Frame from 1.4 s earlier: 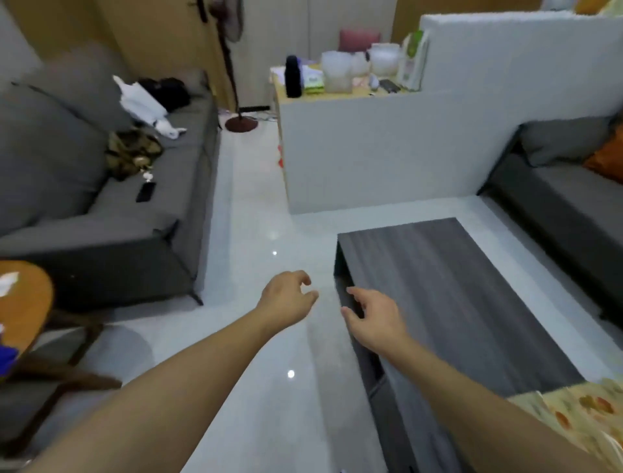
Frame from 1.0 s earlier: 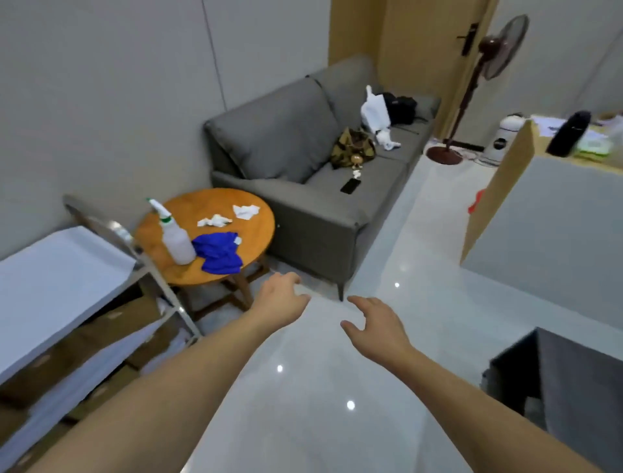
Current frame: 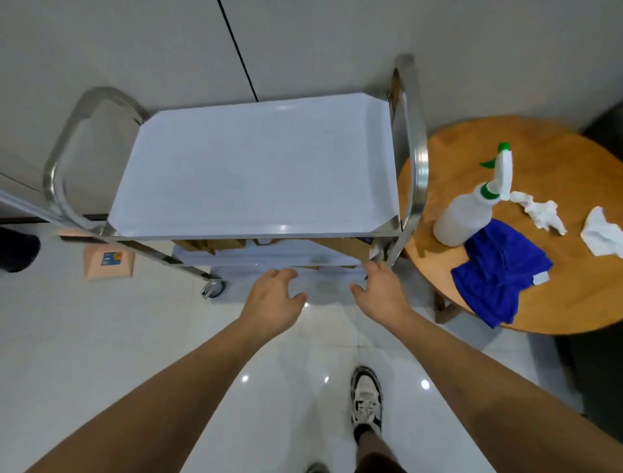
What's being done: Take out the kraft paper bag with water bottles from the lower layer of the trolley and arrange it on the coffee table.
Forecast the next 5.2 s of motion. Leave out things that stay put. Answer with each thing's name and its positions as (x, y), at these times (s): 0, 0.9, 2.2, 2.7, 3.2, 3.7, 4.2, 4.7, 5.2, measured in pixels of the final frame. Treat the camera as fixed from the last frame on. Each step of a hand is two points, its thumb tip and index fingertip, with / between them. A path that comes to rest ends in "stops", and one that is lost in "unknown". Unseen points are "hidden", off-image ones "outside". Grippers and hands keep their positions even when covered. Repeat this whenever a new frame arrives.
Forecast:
kraft paper bag with water bottle: (343, 248) (345, 253) (358, 305) (344, 348) (319, 393) outside outside hidden hidden
left hand: (305, 290)/(294, 271) (309, 303)/(304, 291) (349, 296)/(350, 291) (347, 323)/(363, 321) (344, 345)/(327, 341) (314, 450)/(330, 434) outside outside unknown
right hand: (355, 284)/(364, 264) (364, 279)/(362, 279) (382, 356)/(370, 341) (389, 386)/(374, 379) (381, 428)/(361, 416) outside outside outside unknown

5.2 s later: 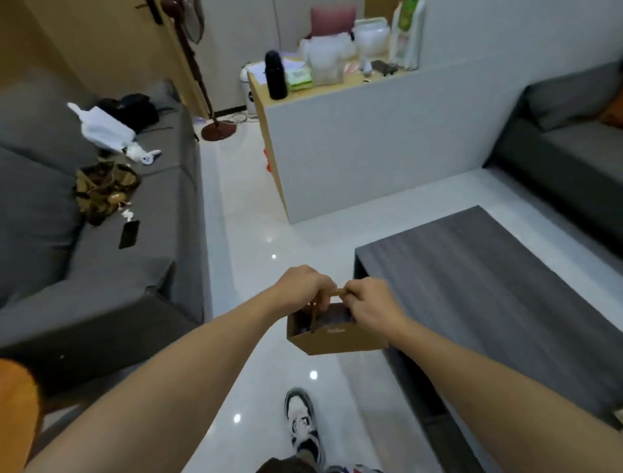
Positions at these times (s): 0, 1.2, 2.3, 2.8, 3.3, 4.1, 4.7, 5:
kraft paper bag with water bottle: (333, 330) (591, 334) outside (605, 337) stops
left hand: (330, 289)/(324, 308) (590, 277)/(584, 268) (543, 287)/(530, 276) (390, 298)/(376, 282) outside unknown
right hand: (346, 293)/(349, 309) outside (622, 289)/(618, 288) (424, 284)/(421, 267) outside outside outside outside

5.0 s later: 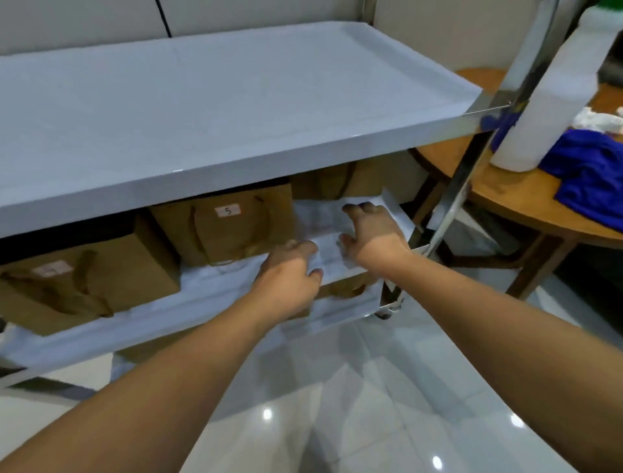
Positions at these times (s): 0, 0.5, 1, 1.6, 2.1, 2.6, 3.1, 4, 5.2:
kraft paper bag with water bottle: (336, 181) (338, 175) (356, 209) (360, 227) (439, 180) hidden hidden hidden hidden
left hand: (320, 267)/(315, 247) (312, 247)/(309, 236) (334, 228)/(329, 223) (336, 273)/(331, 259) (366, 253)/(362, 248) unknown
right hand: (342, 234)/(345, 204) (337, 222)/(342, 214) (388, 257)/(397, 275) (387, 279)/(374, 284) (441, 232)/(428, 231) unknown

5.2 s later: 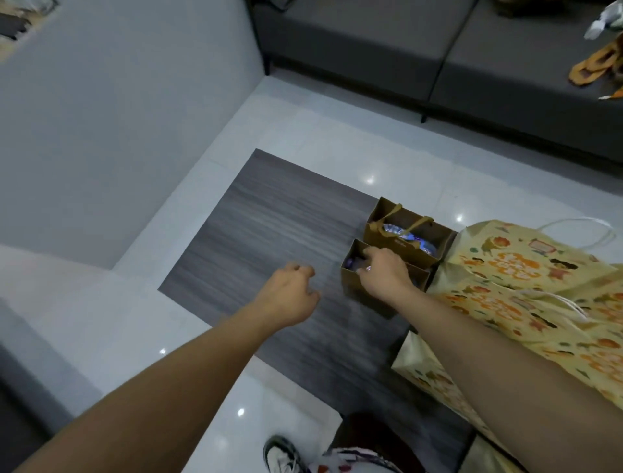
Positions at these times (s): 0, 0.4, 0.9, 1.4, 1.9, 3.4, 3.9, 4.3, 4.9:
left hand: (320, 289)/(309, 268) (233, 333)/(226, 312) outside unknown
right hand: (360, 267)/(365, 256) (262, 308)/(259, 290) outside outside unknown

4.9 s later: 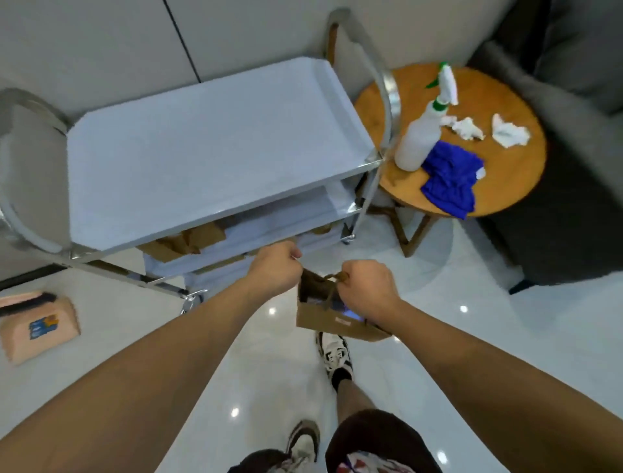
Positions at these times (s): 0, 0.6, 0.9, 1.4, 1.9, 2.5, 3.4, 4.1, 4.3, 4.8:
kraft paper bag with water bottle: (338, 310) outside hidden hidden hidden outside outside hidden hidden hidden
left hand: (292, 261)/(299, 253) outside unknown
right hand: (346, 284)/(349, 288) outside unknown

